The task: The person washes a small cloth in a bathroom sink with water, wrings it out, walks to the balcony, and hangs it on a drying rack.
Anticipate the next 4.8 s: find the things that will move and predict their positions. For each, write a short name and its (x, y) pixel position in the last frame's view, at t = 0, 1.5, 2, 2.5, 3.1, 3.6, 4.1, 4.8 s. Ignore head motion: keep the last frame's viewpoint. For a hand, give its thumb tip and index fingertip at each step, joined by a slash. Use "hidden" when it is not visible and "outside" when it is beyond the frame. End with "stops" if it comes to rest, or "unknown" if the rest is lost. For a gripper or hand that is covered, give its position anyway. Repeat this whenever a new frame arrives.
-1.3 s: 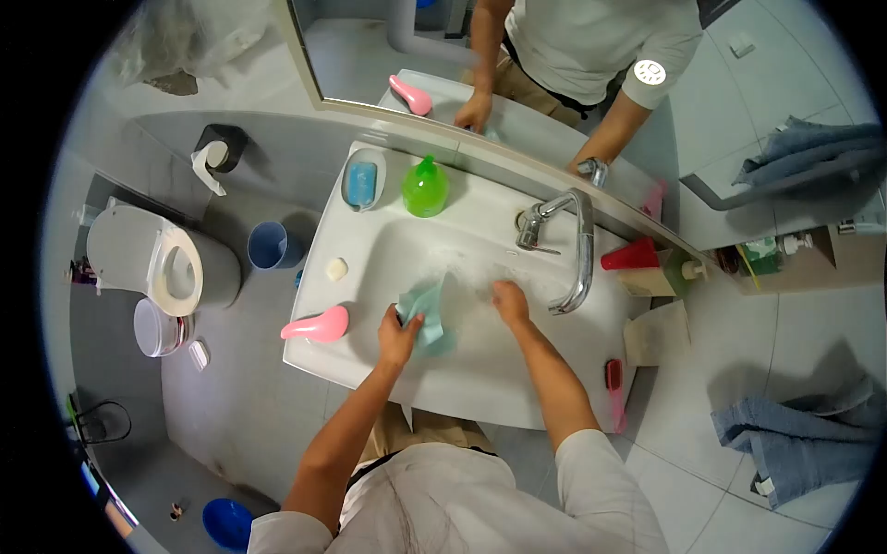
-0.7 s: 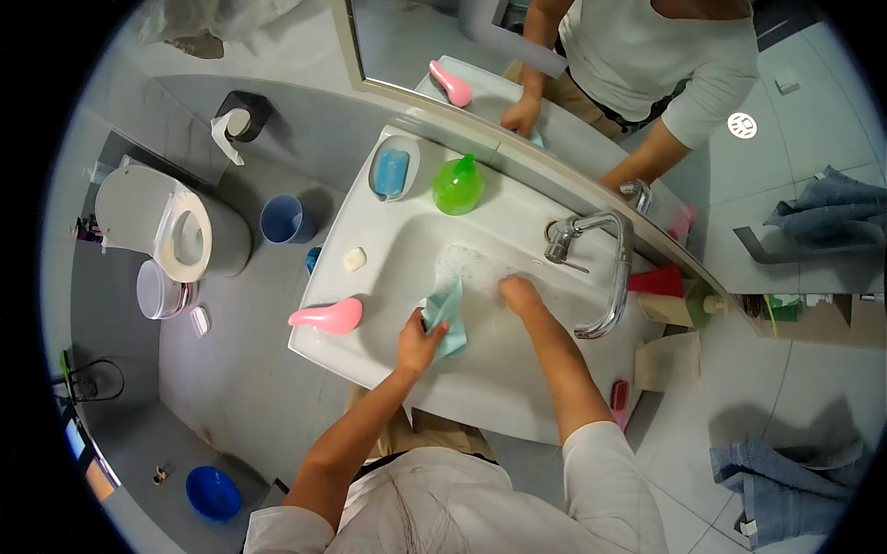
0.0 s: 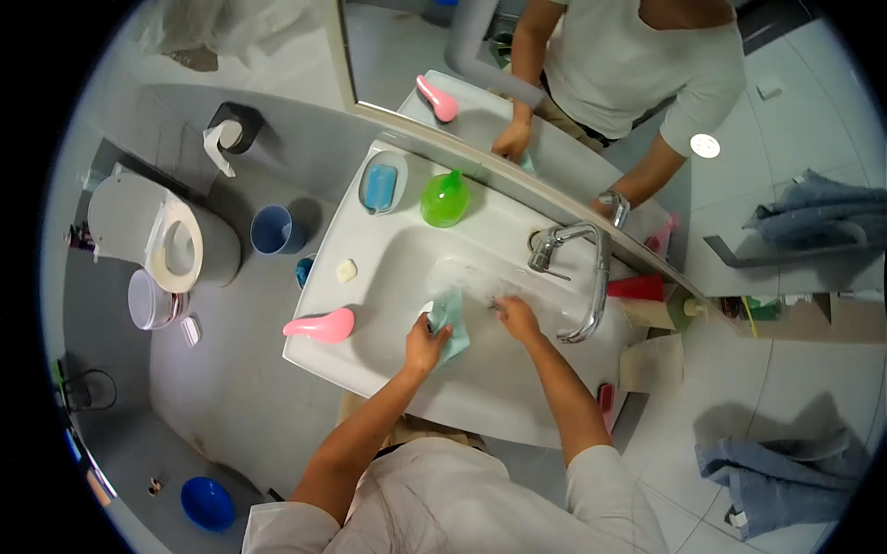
light teal cloth: (448, 324) (501, 338) (510, 338) (523, 329) (513, 317) (510, 322) (530, 324) (520, 346)
left hand: (449, 325)/(437, 319) (487, 310)/(490, 316) (518, 337)/(513, 325) (522, 333)/(511, 321) (520, 334)/(522, 313) (514, 344)/(516, 325) (529, 345)/(535, 334) (485, 310)/(499, 310)
right hand: (501, 314)/(499, 303) (528, 322)/(524, 310) (524, 315)/(506, 318) (533, 322)/(528, 314) (525, 325)/(535, 319) (517, 335)/(523, 324) (533, 341)/(548, 328) (543, 350)/(545, 334)

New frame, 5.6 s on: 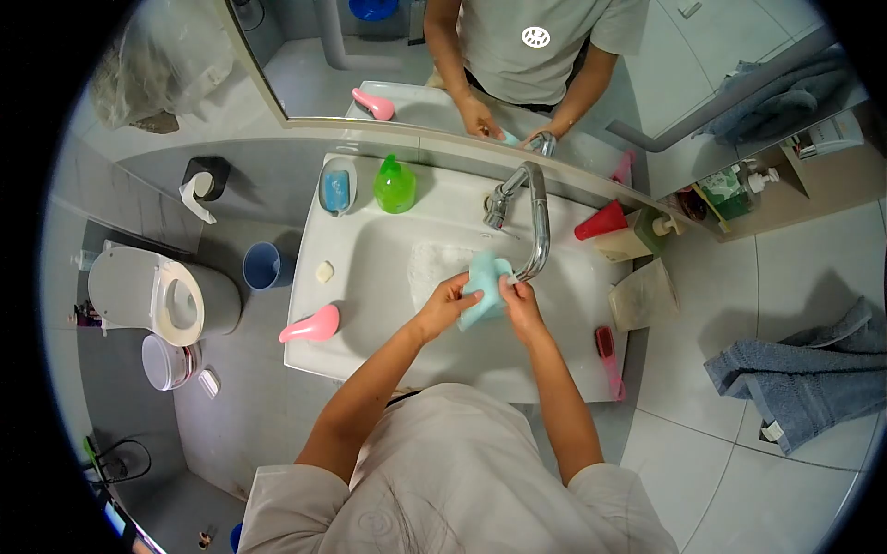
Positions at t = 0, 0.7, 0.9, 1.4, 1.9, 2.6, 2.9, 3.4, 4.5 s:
light teal cloth: (485, 288) (494, 282) (496, 291) (504, 297) (489, 291) (486, 297) (487, 287) (485, 290) (481, 282)
left hand: (484, 290)/(492, 282) (479, 264)/(493, 265) (476, 257)/(484, 268) (505, 274)/(510, 290) (496, 288)/(502, 300) (491, 286)/(493, 295) (489, 279)/(484, 287) (470, 260)/(480, 270) (488, 272)/(493, 276)
right hand: (499, 280)/(493, 276) (517, 275)/(512, 268) (516, 271)/(512, 265) (519, 256)/(515, 269) (500, 260)/(502, 270) (495, 271)/(502, 280) (485, 270)/(494, 281) (507, 272)/(505, 267) (486, 268)/(484, 263)

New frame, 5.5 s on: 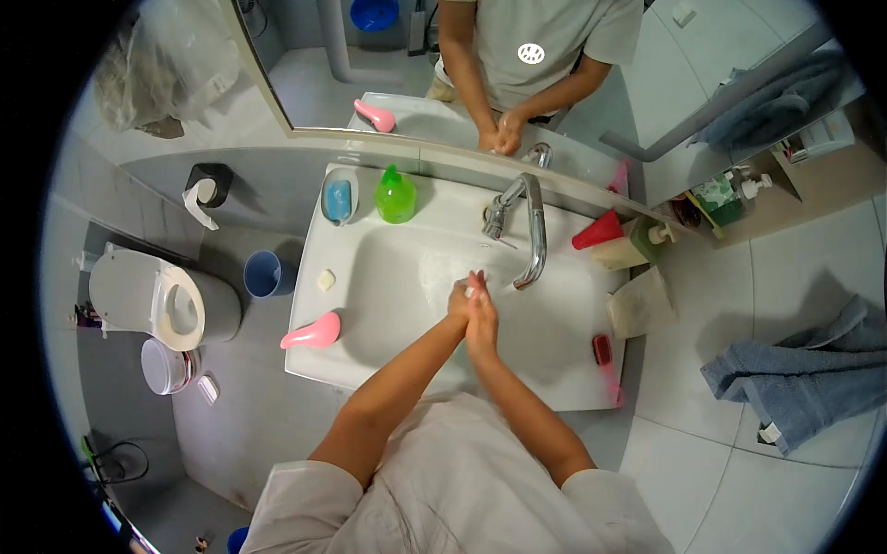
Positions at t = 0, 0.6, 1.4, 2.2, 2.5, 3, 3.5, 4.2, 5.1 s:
light teal cloth: (470, 294) (473, 300) (477, 311) (479, 319) (486, 310) (486, 302) (488, 292) (479, 304) (493, 306)
left hand: (478, 281)/(478, 280) (500, 285)/(494, 287) (480, 275)/(481, 284) (462, 271)/(460, 285) (481, 279)/(482, 289) (490, 298)/(490, 294) (464, 284)/(457, 296) (473, 281)/(487, 287) (479, 280)/(481, 286)
right hand: (482, 288)/(479, 276) (478, 288)/(473, 273) (498, 295)/(498, 284) (497, 296)/(499, 289) (498, 286)/(502, 301) (491, 289)/(501, 277) (512, 274)/(506, 270) (488, 283)/(488, 294) (499, 294)/(507, 283)

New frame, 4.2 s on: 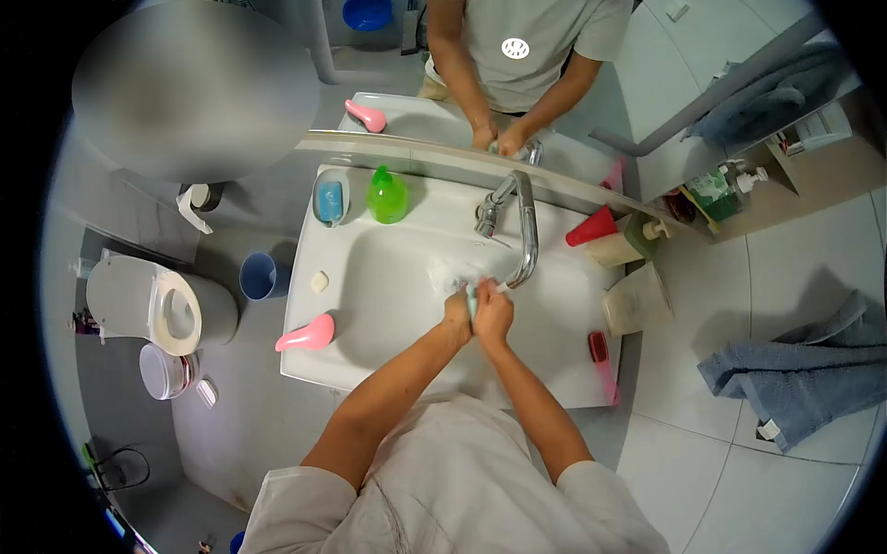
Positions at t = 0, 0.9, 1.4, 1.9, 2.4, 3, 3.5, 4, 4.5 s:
light teal cloth: (473, 303) (486, 305) (477, 314) (489, 312) (484, 308) (487, 297) (495, 301) (478, 301) (480, 300)
left hand: (466, 280)/(481, 285) (472, 279)/(475, 285) (477, 285)/(493, 280) (488, 287)/(504, 292) (476, 280)/(496, 285) (485, 285)/(495, 284) (473, 272)/(476, 282) (474, 273)/(493, 287) (478, 282)/(494, 285)
right hand: (481, 282)/(481, 293) (492, 293)/(500, 281) (486, 288)/(492, 289) (506, 286)/(491, 286) (481, 303)/(493, 289) (493, 273)/(491, 281) (516, 274)/(503, 271) (465, 311)/(472, 303) (492, 272)/(488, 281)

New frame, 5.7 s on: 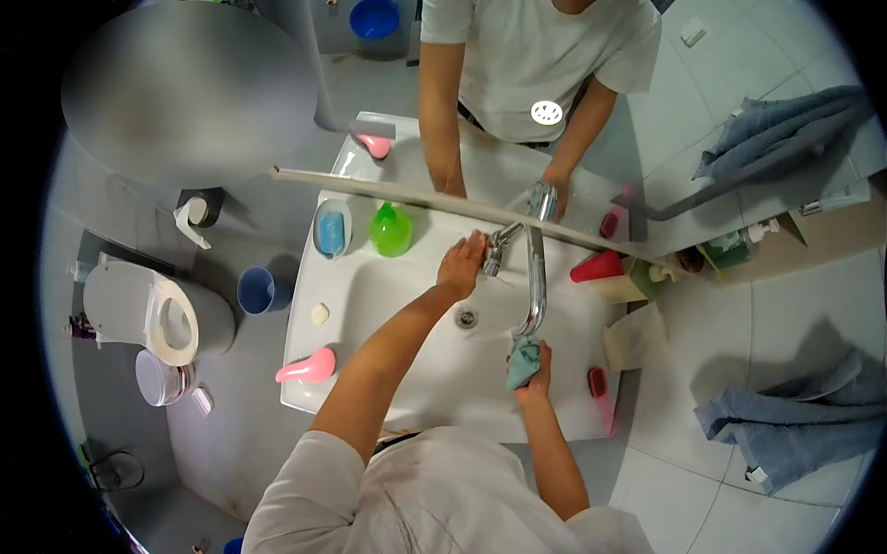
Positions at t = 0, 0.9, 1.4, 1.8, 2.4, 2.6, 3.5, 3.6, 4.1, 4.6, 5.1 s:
light teal cloth: (523, 364) (512, 354) (511, 353) (509, 352) (512, 352) (516, 350) (520, 365) (521, 366) (515, 365) (514, 368) (500, 342)
left hand: (474, 264)/(484, 238) (473, 272)/(462, 233) (462, 260)/(472, 241) (454, 247)/(483, 239) (474, 244)/(479, 232) (476, 237)/(478, 226) (484, 312)/(488, 316) (483, 289)/(487, 293) (511, 254)/(499, 271) (484, 296)/(499, 306) (489, 312)/(501, 327)
right hand: (545, 341)/(531, 340) (533, 331)/(519, 331) (530, 333)/(516, 332) (531, 335)/(514, 331) (537, 334)/(517, 329) (539, 333)/(520, 329) (541, 344)/(525, 345) (542, 346)/(526, 347) (537, 341)/(519, 342) (535, 345)/(519, 346) (521, 334)/(507, 328)

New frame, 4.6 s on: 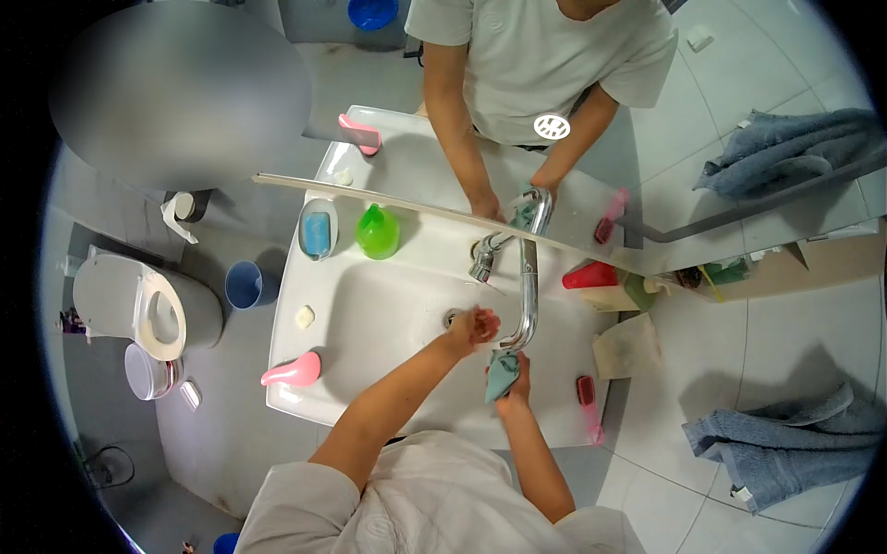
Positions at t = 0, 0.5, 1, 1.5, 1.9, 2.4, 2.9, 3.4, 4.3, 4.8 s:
light teal cloth: (502, 375) (488, 350) (438, 353) (431, 355) (422, 361) (416, 388) (366, 403) (364, 406) (365, 401) (350, 408)
green soap bottle: (377, 231) (377, 231) (377, 231) (377, 231) (377, 231) (377, 231) (377, 231) (401, 238) (421, 240) (421, 240)
left hand: (474, 301)/(488, 312) (478, 320)/(490, 335) (427, 331)/(446, 337) (418, 334)/(436, 338) (406, 337)/(426, 342) (400, 363)/(419, 367) (347, 383)/(369, 383) (348, 384)/(372, 388) (350, 376)/(372, 382) (334, 386)/(359, 392)
right hand: (525, 353)/(507, 354) (510, 344)/(496, 336) (505, 326)/(493, 328) (486, 318)/(487, 282) (460, 320)/(465, 295) (483, 324)/(482, 331) (379, 282)/(404, 259) (377, 244)/(410, 215) (355, 267)/(358, 244) (326, 305)/(329, 270)

